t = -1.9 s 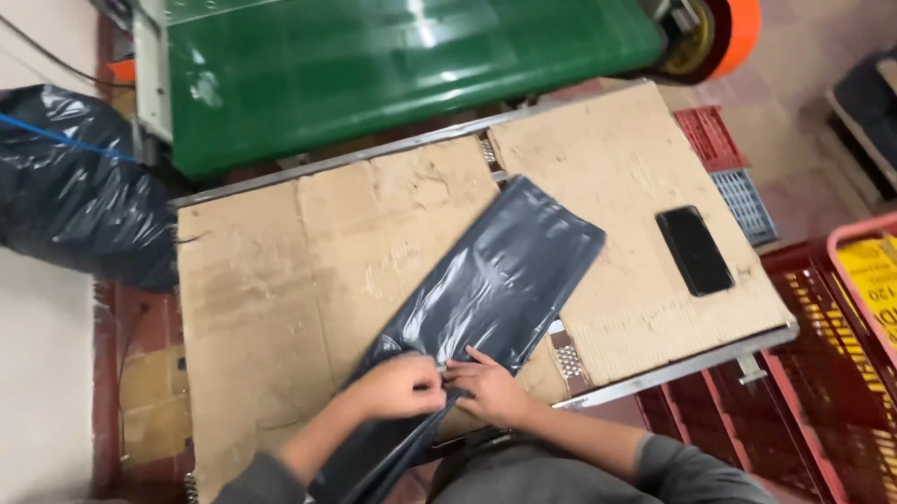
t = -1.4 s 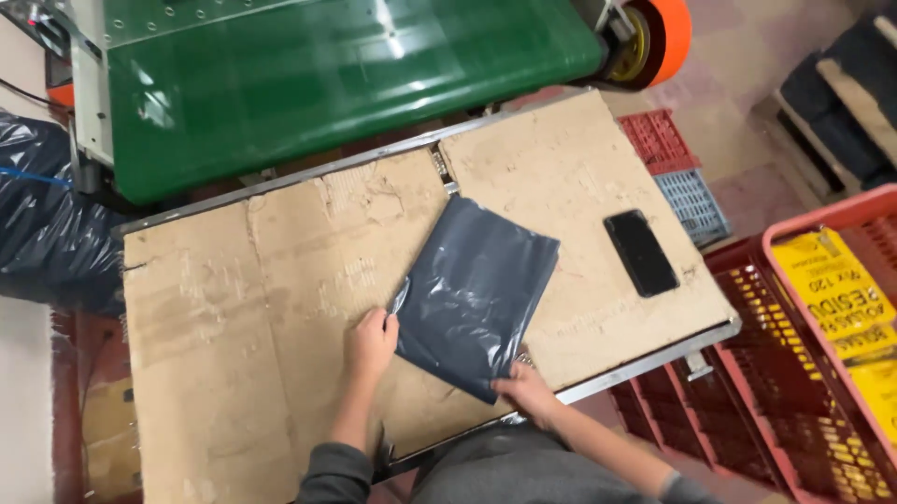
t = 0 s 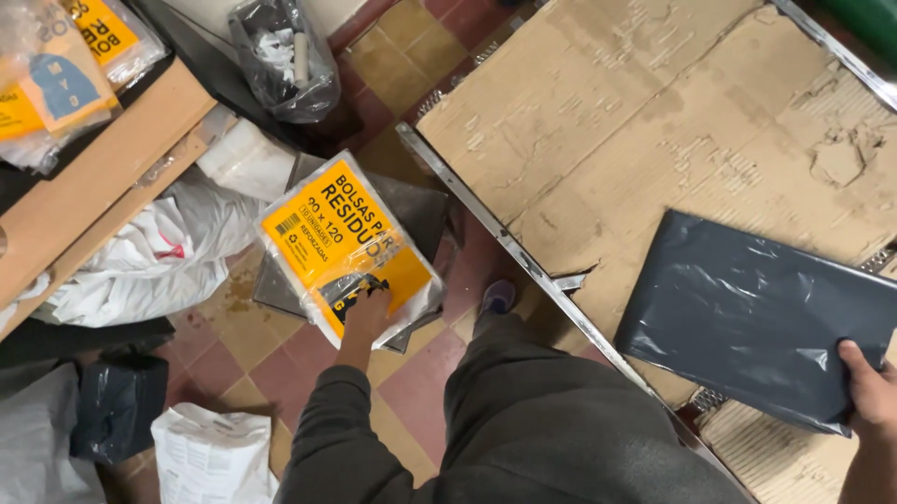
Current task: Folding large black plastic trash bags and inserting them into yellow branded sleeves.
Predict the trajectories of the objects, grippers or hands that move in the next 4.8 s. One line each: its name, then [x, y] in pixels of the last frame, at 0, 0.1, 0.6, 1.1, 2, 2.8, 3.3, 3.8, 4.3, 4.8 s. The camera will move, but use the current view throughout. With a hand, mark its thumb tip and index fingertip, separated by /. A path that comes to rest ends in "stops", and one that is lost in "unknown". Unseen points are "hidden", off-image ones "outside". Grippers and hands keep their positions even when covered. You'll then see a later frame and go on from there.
black plastic trash bag: [757, 322] [759, 324] [738, 344] [773, 371] [738, 304] [668, 284] [858, 449] outside hidden hidden
yellow printed sleeve: [348, 249] [350, 248] [335, 285] [631, 39] [694, 101] [701, 140] [838, 327] outside outside outside
left hand: [390, 305]/[389, 300] [396, 309]/[391, 293] [307, 246]/[310, 258] [735, 198]/[729, 180] [637, 218]/[640, 191] [594, 229]/[623, 205] unknown
right hand: [844, 345]/[838, 345] [848, 345]/[838, 346] [825, 381]/[812, 380] [857, 433]/[849, 423] [801, 369]/[778, 358] [772, 264]/[770, 268] [884, 473]/outside outside outside [887, 458]/[886, 455]

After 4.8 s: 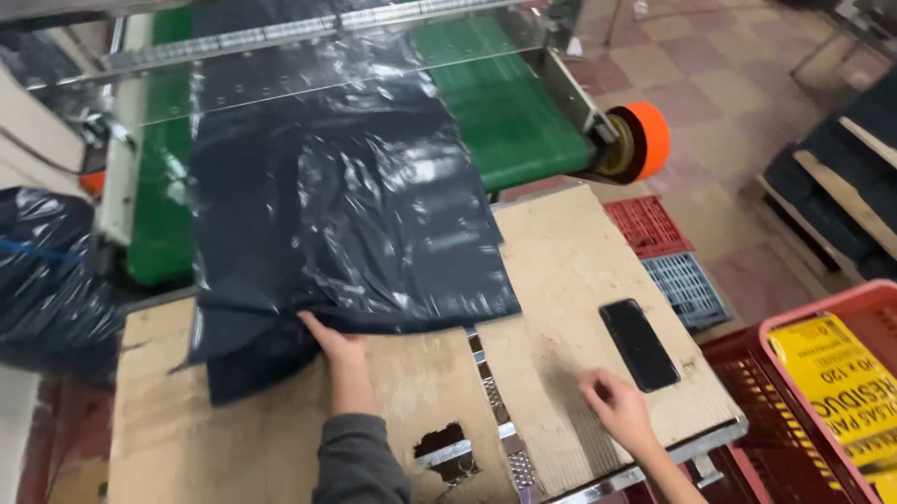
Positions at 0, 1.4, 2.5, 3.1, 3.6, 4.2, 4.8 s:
black plastic trash bag: [336, 210] [386, 308] [384, 371] [381, 351] [407, 374] [419, 395] [385, 384]
left hand: [299, 314]/[325, 293] [268, 436]/[225, 435] outside [272, 331]/[250, 321] [162, 336]/[241, 324] [221, 348]/[221, 342] outside/[233, 495]
right hand: [583, 385]/[582, 383] [559, 335]/[561, 339] [543, 387]/[558, 356] [455, 214]/[478, 196] [480, 236]/[474, 226] [464, 240]/[458, 234] [530, 341]/[523, 335]

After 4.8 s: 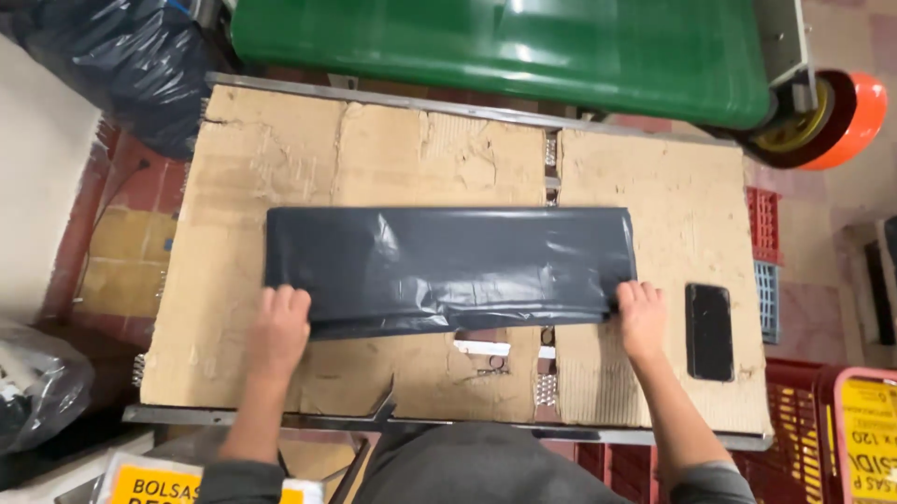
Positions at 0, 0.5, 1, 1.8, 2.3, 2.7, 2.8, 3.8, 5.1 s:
black plastic trash bag: [448, 269] [467, 286] [481, 278] [566, 274] [569, 332] [467, 285] [461, 288] [480, 316] [507, 379]
yellow printed sleeve: hidden hidden hidden hidden outside outside outside outside [297, 267]
left hand: [300, 315]/[302, 305] [477, 275]/[477, 241] [368, 356]/[367, 307] [484, 261]/[472, 266] [550, 349]/[551, 332] outside outside outside [380, 328]/[370, 306]
right hand: [620, 303]/[619, 294] [468, 270]/[481, 234] [473, 331]/[484, 278] [549, 358]/[548, 352] [624, 295]/[603, 266] [519, 278]/[519, 262] [508, 287]/[509, 275] [541, 318]/[535, 308] [576, 368]/[567, 360]

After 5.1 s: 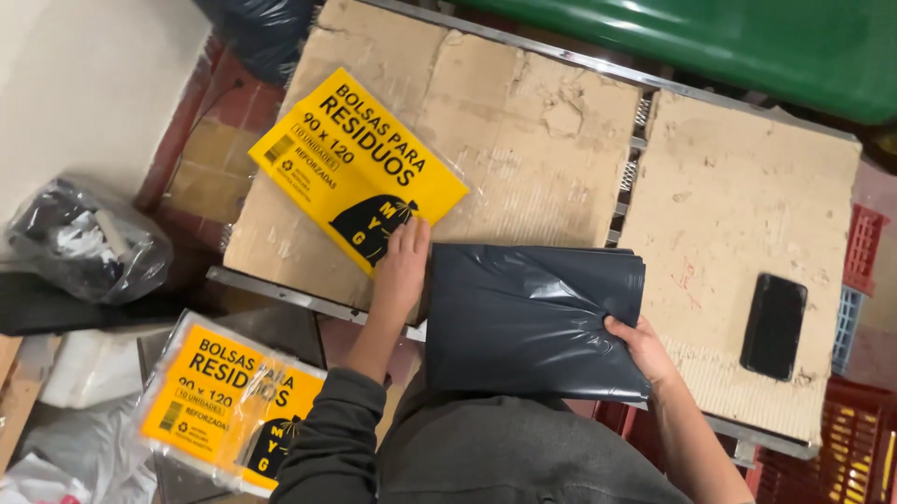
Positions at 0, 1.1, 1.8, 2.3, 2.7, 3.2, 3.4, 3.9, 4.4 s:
black plastic trash bag: [535, 319] [443, 300] [495, 329] [752, 391] outside hidden hidden hidden hidden
yellow printed sleeve: [360, 168] [395, 145] [495, 234] [830, 368] outside outside stops
left hand: [424, 246]/[418, 223] [357, 263]/[360, 235] [416, 318]/[426, 304] [609, 194]/[620, 200] [591, 100]/[586, 112] [545, 47]/[567, 55] [518, 72]/[543, 75] [391, 297]/[409, 283] [175, 204]/[185, 219]
right hand: [607, 319]/[599, 311] [488, 208]/[496, 209] [576, 325]/[578, 330] [757, 391]/[782, 378] outside [735, 351]/[742, 360] [726, 308]/[730, 316] [706, 265]/[747, 234] [802, 484]/[808, 473]

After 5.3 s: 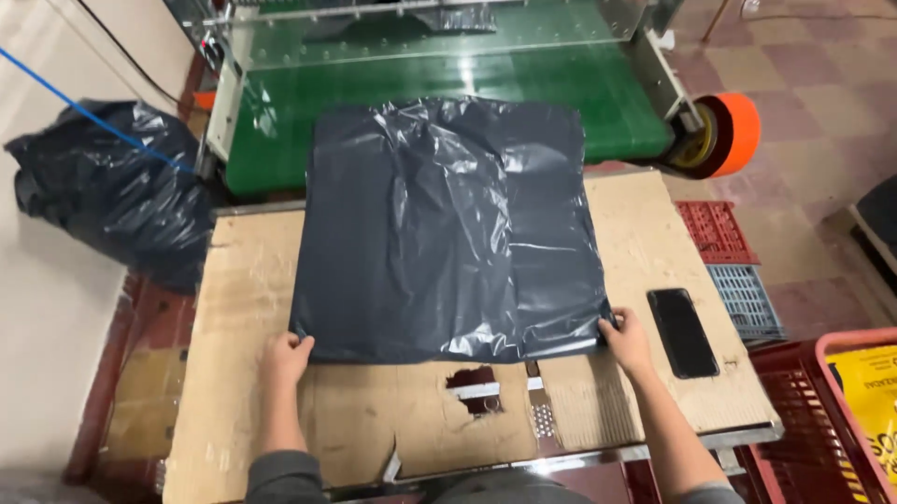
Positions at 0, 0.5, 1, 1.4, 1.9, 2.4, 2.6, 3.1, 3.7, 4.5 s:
black plastic trash bag: [448, 231] [417, 282] [359, 179] [389, 145] [412, 174] [405, 144] [413, 191] [392, 201] [380, 276] [459, 297]
left hand: [313, 338]/[298, 343] [313, 447]/[303, 434] [342, 272]/[333, 253] [360, 224]/[357, 205] [419, 216]/[414, 200] [248, 253]/[295, 257] [292, 262]/[281, 261] [286, 262]/[281, 258] [401, 353]/[390, 329] [360, 441]/[359, 438]
right hand: [600, 321]/[610, 314] [589, 405]/[601, 366] [466, 290]/[469, 254] [489, 203]/[491, 192] [539, 179]/[550, 182] [588, 238]/[584, 233] [602, 220]/[586, 220] [583, 229]/[586, 225] [482, 345]/[488, 321] [423, 438]/[423, 384]

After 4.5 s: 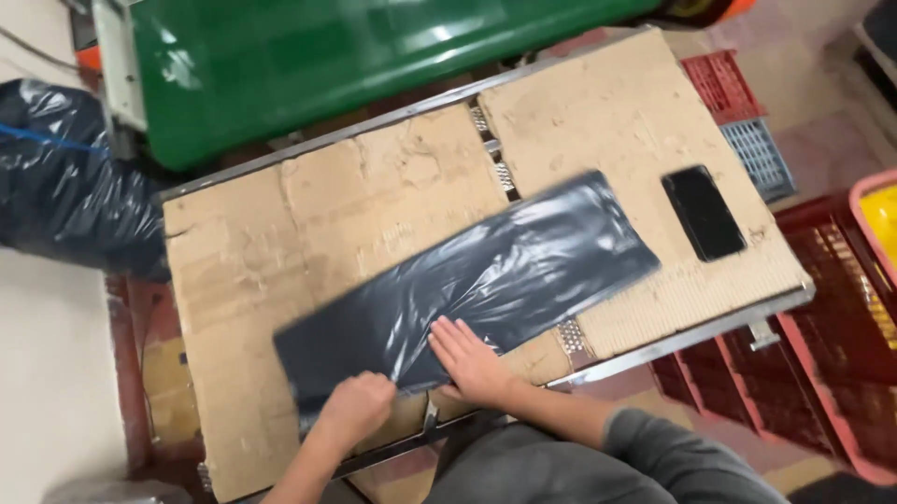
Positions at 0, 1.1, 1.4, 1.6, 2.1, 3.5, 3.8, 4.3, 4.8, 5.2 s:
black plastic trash bag: [469, 297] [525, 286] [526, 294] [516, 298] [468, 280] [581, 297] [555, 319] [514, 314] [454, 294] [416, 367]
yellow printed sleeve: hidden hidden hidden outside outside [279, 337] [289, 337] [272, 350] [250, 337] [256, 304]
left hand: [383, 402]/[381, 399] [469, 257]/[453, 254] [490, 239]/[476, 224] [496, 298]/[491, 285] outside [386, 303]/[383, 298] [410, 342]/[386, 334] [391, 333]/[385, 339] [367, 383]/[357, 379] [317, 392]/[306, 380]
right hand: [447, 389]/[434, 337] [559, 318]/[549, 317] [576, 253]/[596, 224] [549, 237]/[550, 222] [507, 263]/[509, 257] [649, 291]/[641, 277] [619, 301]/[612, 292] [563, 275]/[554, 267] [512, 284]/[512, 290] [404, 273]/[410, 262]

